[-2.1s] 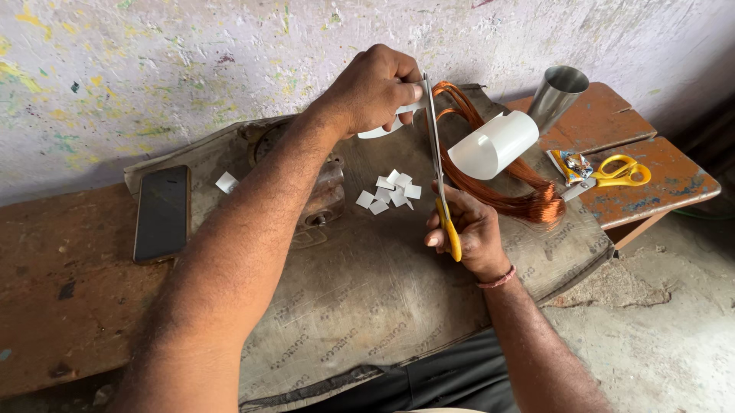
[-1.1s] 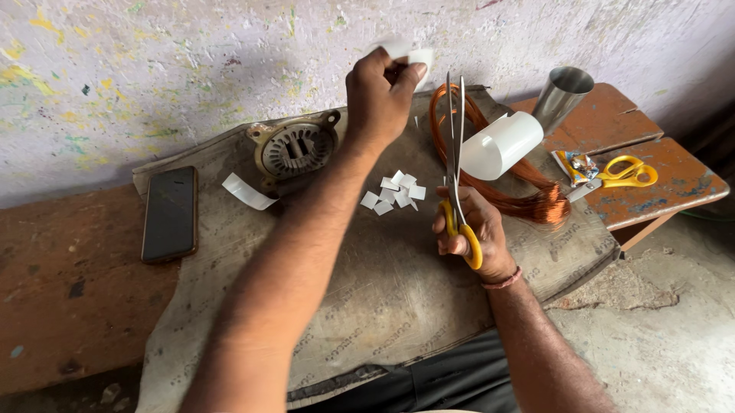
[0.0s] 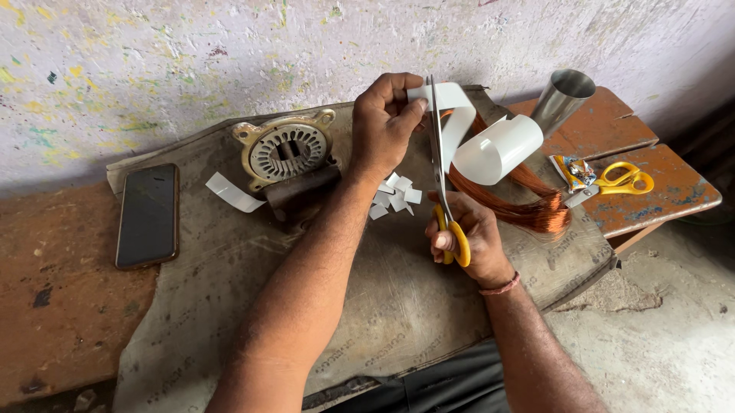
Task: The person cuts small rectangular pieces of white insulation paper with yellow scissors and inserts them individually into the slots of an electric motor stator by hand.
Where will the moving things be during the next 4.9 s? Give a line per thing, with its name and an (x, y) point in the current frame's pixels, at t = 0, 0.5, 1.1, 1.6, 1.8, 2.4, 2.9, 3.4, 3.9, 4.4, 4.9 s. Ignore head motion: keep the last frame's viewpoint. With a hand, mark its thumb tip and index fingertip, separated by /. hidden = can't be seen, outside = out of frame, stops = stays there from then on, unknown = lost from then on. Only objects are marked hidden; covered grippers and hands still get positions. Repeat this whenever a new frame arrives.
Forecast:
long-bladed yellow-handled scissors: (441, 184) (439, 185) (439, 186) (439, 185) (440, 187) (457, 178) (442, 191) stops
long curled white insulation paper strip: (457, 103) (441, 98) (446, 102) (447, 100) (439, 96) (417, 112) (401, 75) (426, 74) (453, 96) (444, 101) (446, 100)
left hand: (423, 99)/(422, 84) (421, 98)/(418, 85) (421, 97)/(419, 84) (421, 101)/(416, 83) (422, 96)/(418, 99) (418, 119)/(412, 120) (399, 83)/(398, 71) (411, 85)/(409, 67) (421, 98)/(419, 84) stops
right hand: (436, 238)/(429, 196) (426, 241)/(429, 196) (425, 242)/(429, 196) (426, 246)/(429, 201) (429, 248)/(427, 201) (447, 234)/(442, 192) (460, 250)/(428, 206) (461, 245)/(425, 204) (436, 244)/(429, 198) (427, 246)/(429, 195) (428, 245)/(429, 195)

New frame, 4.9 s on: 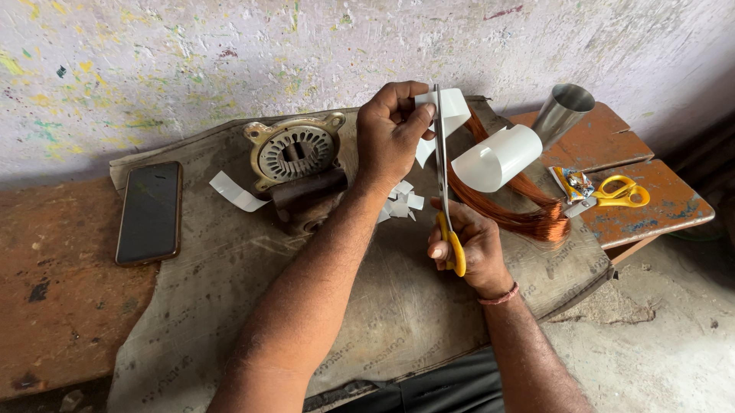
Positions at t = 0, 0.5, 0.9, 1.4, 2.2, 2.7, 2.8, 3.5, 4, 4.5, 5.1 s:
long-bladed yellow-handled scissors: (444, 192) (443, 193) (441, 196) (461, 190) (447, 197) stops
long curled white insulation paper strip: (454, 109) (448, 105) (469, 113) (444, 120) (402, 46) (429, 98) (446, 104) (456, 107) (450, 108) (449, 103) (476, 115)
left hand: (428, 107)/(427, 92) (430, 103)/(424, 97) (423, 108)/(417, 111) (429, 109)/(425, 112) (409, 88)/(407, 71) (427, 103)/(425, 88) (429, 107)/(427, 91) (427, 105)/(424, 94) (428, 106)/(425, 94) (430, 105)/(426, 92) (427, 110)/(420, 108)
right hand: (432, 250)/(433, 201) (434, 252)/(431, 205) (437, 257)/(427, 210) (455, 254)/(443, 205) (475, 252)/(431, 212) (457, 248)/(430, 208) (449, 247)/(430, 208) (431, 248)/(430, 209) (428, 248)/(429, 207) (427, 249)/(430, 210) (435, 256)/(429, 215)

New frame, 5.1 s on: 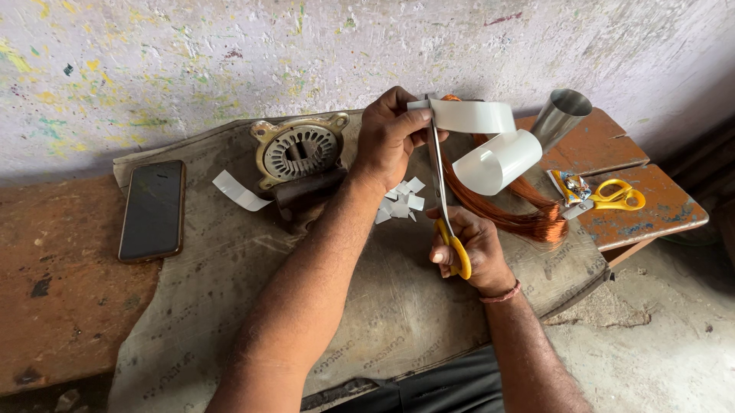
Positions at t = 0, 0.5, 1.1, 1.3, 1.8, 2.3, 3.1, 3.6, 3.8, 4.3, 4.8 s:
long-bladed yellow-handled scissors: (442, 196) (465, 188) (447, 205) (454, 201) (449, 194) (445, 194) (445, 194) (439, 196) (439, 197) (474, 195) (447, 190)
long curled white insulation paper strip: (474, 116) (358, 150) (419, 65) (435, 96) (450, 106) (450, 105) (447, 101) (443, 104) (449, 110) (375, 90) (393, 169)
left hand: (426, 111)/(419, 109) (402, 158)/(407, 147) (416, 91)/(415, 73) (428, 101)/(428, 81) (430, 106)/(429, 88) (430, 107)/(429, 89) (430, 104)/(423, 96) (420, 105)/(414, 106) (418, 104)/(411, 105) (410, 123)/(409, 126) (401, 219)/(378, 230)
right hand: (434, 255)/(428, 215) (463, 236)/(447, 199) (471, 259)/(428, 216) (458, 254)/(431, 211) (430, 253)/(431, 205) (427, 252)/(431, 204) (429, 253)/(429, 210) (431, 254)/(425, 212) (431, 255)/(424, 213) (454, 239)/(447, 199) (409, 200)/(431, 172)

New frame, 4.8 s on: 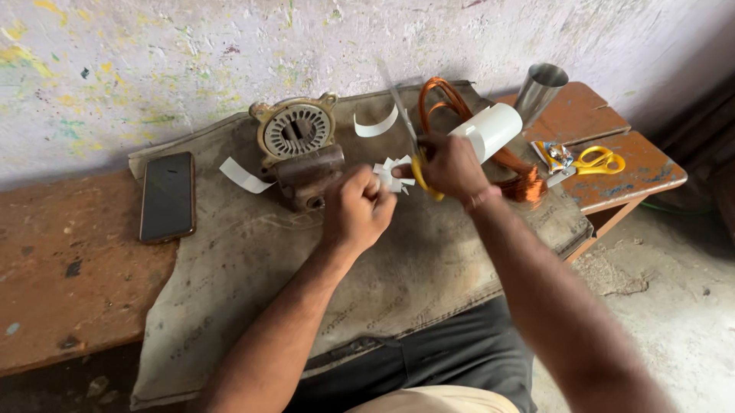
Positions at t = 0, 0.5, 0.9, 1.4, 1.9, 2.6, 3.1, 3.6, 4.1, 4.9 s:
long-bladed yellow-handled scissors: (411, 138) (383, 132) (379, 145) (384, 140) stops
small white insulation paper rectangle: hidden (356, 220) (356, 223) (351, 215) (362, 213) (388, 212) stops
left hand: (388, 186)/(367, 195) (371, 225)/(354, 231) (371, 228)/(353, 235) (363, 221)/(350, 225) (360, 214)/(359, 210) (385, 204)/(386, 178) (384, 207)/(380, 168) (385, 207)/(382, 190) (377, 209)/(383, 195) (373, 213)/(378, 207)
right hand: (399, 174)/(419, 148) (399, 144)/(398, 139) (394, 169)/(399, 152) (381, 143)/(389, 132) (364, 179)/(382, 167) (397, 214)/(396, 198) (392, 213)/(391, 204) (395, 213)/(393, 207) (396, 215)/(391, 212) (564, 181)/(539, 173)

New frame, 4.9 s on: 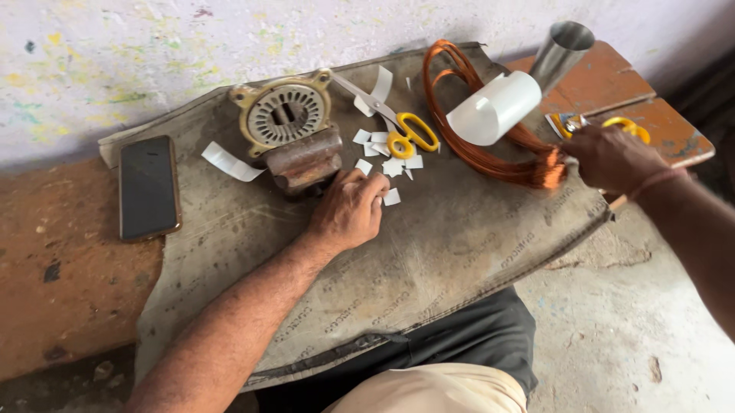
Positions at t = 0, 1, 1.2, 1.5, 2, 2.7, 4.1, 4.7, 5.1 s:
second pair of yellow-handled scissors: (620, 132) (678, 160) (546, 200) (492, 203) (487, 198) (484, 203) (471, 201) (474, 209) (482, 209)
left hand: (378, 198)/(383, 193) (391, 199)/(385, 164) (402, 199)/(380, 145) (393, 204)/(387, 144) (388, 209)/(386, 149) (388, 207)/(389, 163) (375, 198)/(387, 162) (377, 201)/(385, 174) (393, 182)/(393, 160)
right hand: (589, 153)/(560, 144) (674, 123)/(638, 107) (460, 178)/(447, 167) (411, 184)/(420, 183) (410, 191)/(421, 187) (412, 186)/(419, 183) (421, 205)/(392, 183) (425, 210)/(398, 195) (424, 212)/(403, 198)

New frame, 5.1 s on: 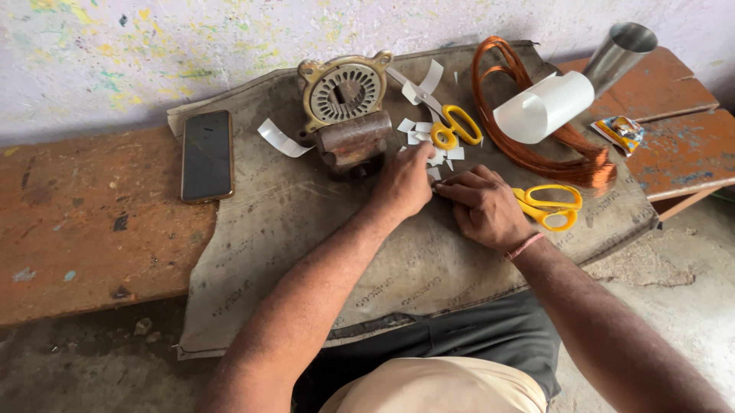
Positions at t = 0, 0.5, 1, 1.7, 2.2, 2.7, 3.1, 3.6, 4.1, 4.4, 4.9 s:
small white insulation paper rectangle: (435, 187) (412, 179) (335, 110) (337, 115) (336, 115) (332, 102) (421, 189) (426, 182) (430, 182) (428, 188) (429, 189)
left hand: (427, 174)/(429, 153) (408, 178)/(405, 162) (394, 202)/(388, 196) (392, 203)/(384, 194) (393, 200)/(386, 193) (392, 199)/(384, 194) (396, 193)/(393, 177) (421, 179)/(420, 156) (425, 181)/(420, 172) stops
right hand: (457, 204)/(438, 188) (424, 179)/(422, 170) (352, 139)/(342, 116) (359, 124)/(344, 109) (355, 125)/(335, 93) (349, 131)/(331, 108) (420, 179)/(419, 169) (439, 195)/(440, 177) (442, 179)/(439, 168) (432, 185)/(423, 172) (432, 188)/(430, 177)

